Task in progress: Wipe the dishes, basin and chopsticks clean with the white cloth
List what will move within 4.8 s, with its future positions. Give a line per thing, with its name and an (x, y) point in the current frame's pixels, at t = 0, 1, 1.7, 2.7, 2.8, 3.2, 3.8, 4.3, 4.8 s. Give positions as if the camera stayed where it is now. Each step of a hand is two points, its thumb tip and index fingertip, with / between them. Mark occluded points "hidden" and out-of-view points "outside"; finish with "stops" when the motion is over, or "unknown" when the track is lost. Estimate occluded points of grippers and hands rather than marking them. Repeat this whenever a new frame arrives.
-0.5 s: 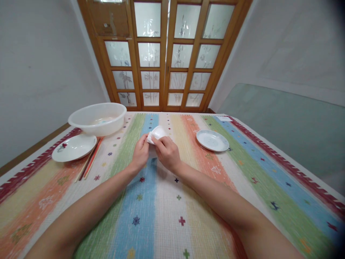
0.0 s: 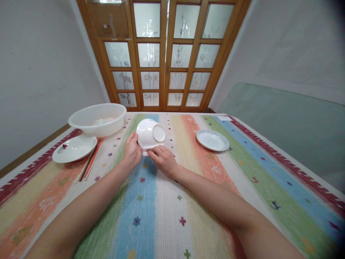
plain white bowl: (150, 135) (154, 137) (153, 147) (150, 138) (148, 139) (144, 139) (147, 136) (155, 138) (155, 142)
white cloth: (146, 152) (172, 128) (159, 132) (144, 150) (144, 151) (150, 153) (166, 135) (170, 131) (162, 132)
left hand: (139, 131)/(139, 132) (142, 130)/(144, 130) (145, 133)/(155, 138) (144, 136)/(145, 134) (141, 136)/(142, 134) (134, 135)/(137, 131) (133, 130)/(137, 126) (143, 133)/(144, 134) (146, 136)/(150, 142)
right hand: (151, 155)/(149, 154) (173, 132)/(171, 130) (163, 139)/(158, 135) (150, 153)/(146, 151) (150, 154)/(147, 152) (155, 155)/(151, 153) (165, 141)/(165, 137) (171, 132)/(169, 130) (163, 138)/(159, 134)

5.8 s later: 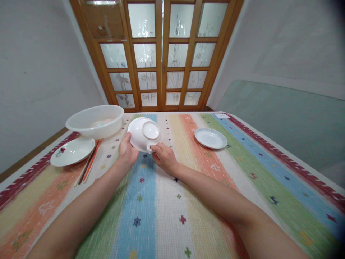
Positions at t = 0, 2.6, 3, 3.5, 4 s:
plain white bowl: (144, 135) (149, 140) (150, 140) (147, 140) (146, 140)
white cloth: (150, 147) (160, 140) (158, 140) (155, 145) (161, 141)
left hand: (130, 131)/(135, 126) (137, 136)/(140, 133) (139, 137)/(141, 135) (137, 137)/(138, 136) (135, 136)/(136, 135)
right hand: (154, 152)/(150, 151) (162, 142)/(160, 137) (161, 143)/(158, 138) (152, 150)/(154, 146) (163, 139)/(162, 137)

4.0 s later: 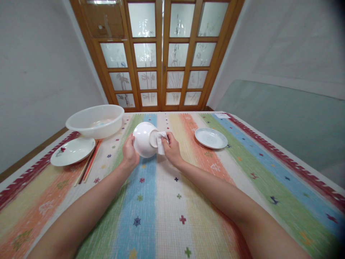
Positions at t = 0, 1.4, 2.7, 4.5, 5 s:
plain white bowl: (146, 140) (149, 141) (155, 141) (214, 134) (214, 134)
white cloth: (161, 141) (155, 144) (173, 148) stops
left hand: (135, 136)/(136, 135) (136, 134)/(139, 134) (149, 140)/(150, 144) (156, 154)/(160, 153) (155, 154)/(159, 152)
right hand: (163, 139)/(162, 137) (158, 146)/(153, 143) (168, 129)/(167, 137) (228, 136)/(231, 136) unknown

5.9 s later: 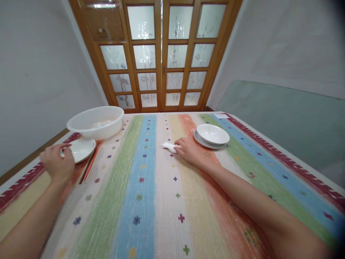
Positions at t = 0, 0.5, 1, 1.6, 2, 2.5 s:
white cloth: (170, 147) (168, 143) (175, 141) (172, 144) (174, 142) (174, 138)
white bowl with red flowers: (77, 150) (74, 152) (105, 148) (141, 143) (151, 139) (157, 145)
left hand: (71, 148)/(72, 146) (68, 161)/(64, 159) unknown
right hand: (176, 147)/(176, 145) (171, 145)/(169, 144) (177, 140)/(176, 141) (170, 146)/(173, 146) (175, 138)/(176, 145) (172, 135)/(173, 138)

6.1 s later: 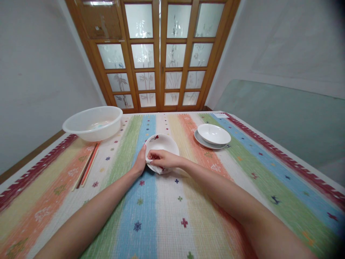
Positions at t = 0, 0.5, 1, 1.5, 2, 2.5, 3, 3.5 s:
white cloth: (155, 166) (170, 162) (171, 143) (162, 135) (150, 141) (149, 157) (167, 159) (159, 147)
left hand: (145, 145)/(153, 143) (150, 147)/(154, 144) (151, 150)/(153, 141) (151, 148)/(153, 141) (149, 145)/(154, 141) unknown
right hand: (152, 163)/(150, 162) (171, 160)/(170, 160) (174, 145)/(172, 143) (167, 138)/(165, 136) (155, 142)/(152, 141) (152, 162)/(152, 160) (167, 161)/(168, 162) (161, 149)/(160, 148)

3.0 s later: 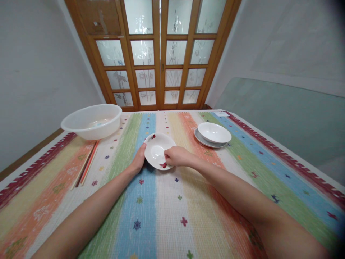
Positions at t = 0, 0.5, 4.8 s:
white cloth: (167, 158) (159, 145) (154, 155)
right hand: (167, 160)/(168, 160) (161, 147)/(159, 147) (157, 160)/(153, 160)

